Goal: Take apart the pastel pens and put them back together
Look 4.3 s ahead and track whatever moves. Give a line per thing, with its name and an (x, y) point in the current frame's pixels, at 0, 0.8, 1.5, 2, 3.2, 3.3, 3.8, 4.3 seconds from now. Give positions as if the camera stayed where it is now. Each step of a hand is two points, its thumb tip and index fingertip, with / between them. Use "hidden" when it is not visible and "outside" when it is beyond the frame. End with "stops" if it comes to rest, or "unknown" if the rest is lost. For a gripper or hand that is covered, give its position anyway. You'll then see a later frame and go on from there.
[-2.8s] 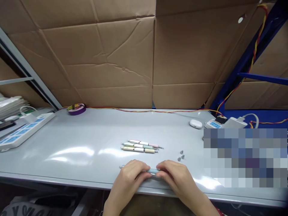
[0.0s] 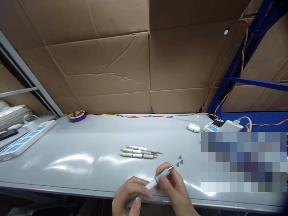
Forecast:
pastel blue pen: (151, 185) (178, 149) stops
pastel yellow pen: (138, 155) (138, 155) (140, 161) (143, 170) (143, 171) (143, 172) stops
metal pen tip cone: (178, 164) (178, 164) (176, 164) (168, 166) (163, 169) stops
left hand: (137, 198)/(146, 191) (129, 161)/(135, 152) (132, 162)/(134, 164) (135, 169)/(137, 171) (136, 171)/(139, 174) (136, 172)/(138, 176) (139, 177)/(136, 182) (140, 175)/(135, 181)
right hand: (162, 173)/(159, 174) (189, 154)/(183, 150) (177, 163)/(178, 166) (174, 168)/(171, 169) (167, 171)/(162, 171) (168, 171)/(163, 171) (167, 172)/(162, 173) (165, 174)/(161, 168)

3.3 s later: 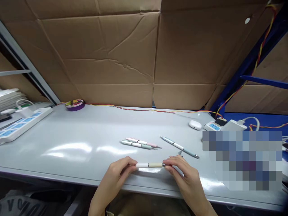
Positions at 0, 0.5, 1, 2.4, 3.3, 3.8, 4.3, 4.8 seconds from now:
pastel yellow pen: (142, 165) (142, 168) (142, 166) (141, 172) (141, 170) (143, 174) (143, 172) (179, 146)
metal pen tip cone: (164, 165) (164, 166) (163, 165) (162, 173) (162, 171) (167, 169) (167, 172) hidden
left hand: (135, 164)/(137, 168) (138, 169)/(134, 174) (139, 168)/(133, 173) (140, 171)/(131, 176) (140, 169)/(131, 175) (133, 183)/(130, 163) (130, 175)/(134, 160) (138, 159)/(140, 144)
right hand: (167, 165)/(163, 165) (166, 166)/(162, 167) (165, 168)/(161, 162) (162, 171)/(163, 181) (157, 170)/(161, 177) (153, 169)/(154, 170) (152, 172)/(152, 172) (190, 150)/(188, 148)

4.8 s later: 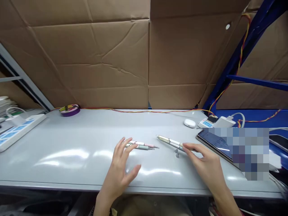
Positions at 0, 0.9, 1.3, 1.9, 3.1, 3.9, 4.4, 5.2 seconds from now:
pastel green pen: (136, 146) (137, 156) (136, 157) (136, 158) (140, 165) (140, 166) (140, 167) (143, 174)
metal pen tip cone: (177, 155) (177, 154) (177, 152) (159, 162) (158, 167) (158, 168) (158, 168) (165, 164)
left hand: (136, 160)/(138, 145) (138, 158)/(141, 154) (136, 157)/(139, 158) (137, 159)/(139, 160) (143, 165)/(143, 166) (142, 166)/(143, 168) (142, 166)/(144, 169) (122, 196)/(144, 189)
right hand: (185, 147)/(183, 146) (177, 154)/(178, 155) (178, 156)/(178, 158) (163, 165)/(161, 166) (159, 166)/(156, 168) (159, 165)/(160, 175) (157, 167)/(161, 177) (154, 168)/(154, 169)

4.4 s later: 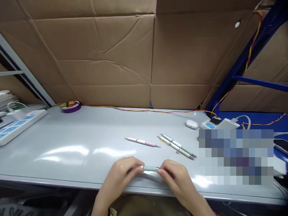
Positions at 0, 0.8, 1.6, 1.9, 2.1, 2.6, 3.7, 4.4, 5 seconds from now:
pastel green pen: (140, 167) (144, 175) (178, 144) stops
pastel pink pen: (142, 142) (142, 142) (142, 142) (142, 145) (144, 154) (144, 155) (145, 157) (146, 162) (148, 162)
metal pen tip cone: (158, 169) (166, 166) hidden hidden hidden hidden (195, 157) stops
metal pen tip cone: (177, 152) (177, 152) (177, 152) (177, 152) (178, 152) (171, 154) (167, 154) (167, 161) (168, 161)
left hand: (142, 166)/(143, 170) (121, 198)/(144, 191) (146, 153)/(150, 143) (144, 153)/(146, 143) (143, 154)/(147, 150) (145, 155)/(147, 158) (146, 157)/(149, 159) (149, 162)/(152, 163) (150, 162)/(153, 164)
right hand: (157, 169)/(161, 178) (154, 170)/(154, 170) (188, 149)/(189, 150) (186, 149)/(184, 147) (181, 152)/(178, 150) (175, 155)/(173, 156) (170, 157)/(166, 153) (169, 162)/(165, 159) (169, 161)/(166, 163)

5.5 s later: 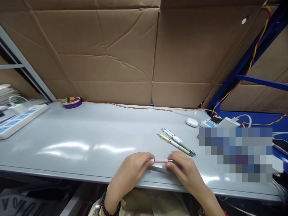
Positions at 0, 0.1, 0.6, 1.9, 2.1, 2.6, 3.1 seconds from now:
pastel pink pen: (149, 160) (150, 160) (150, 170) (140, 176) (140, 178) (170, 156) (174, 141)
metal pen tip cone: (170, 160) (170, 160) (169, 161) (160, 159) (160, 164) hidden hidden
left hand: (152, 160)/(156, 162) (152, 160)/(156, 162) (152, 194)/(154, 168) (109, 180)/(125, 204) (105, 180)/(126, 206) (108, 181)/(130, 179) (114, 177)/(130, 184)
right hand: (166, 160)/(166, 166) (165, 161)/(163, 160) (162, 163)/(155, 166) (162, 158)/(156, 156) (160, 161)/(156, 165) (195, 152)/(190, 156) (186, 147)/(184, 146)

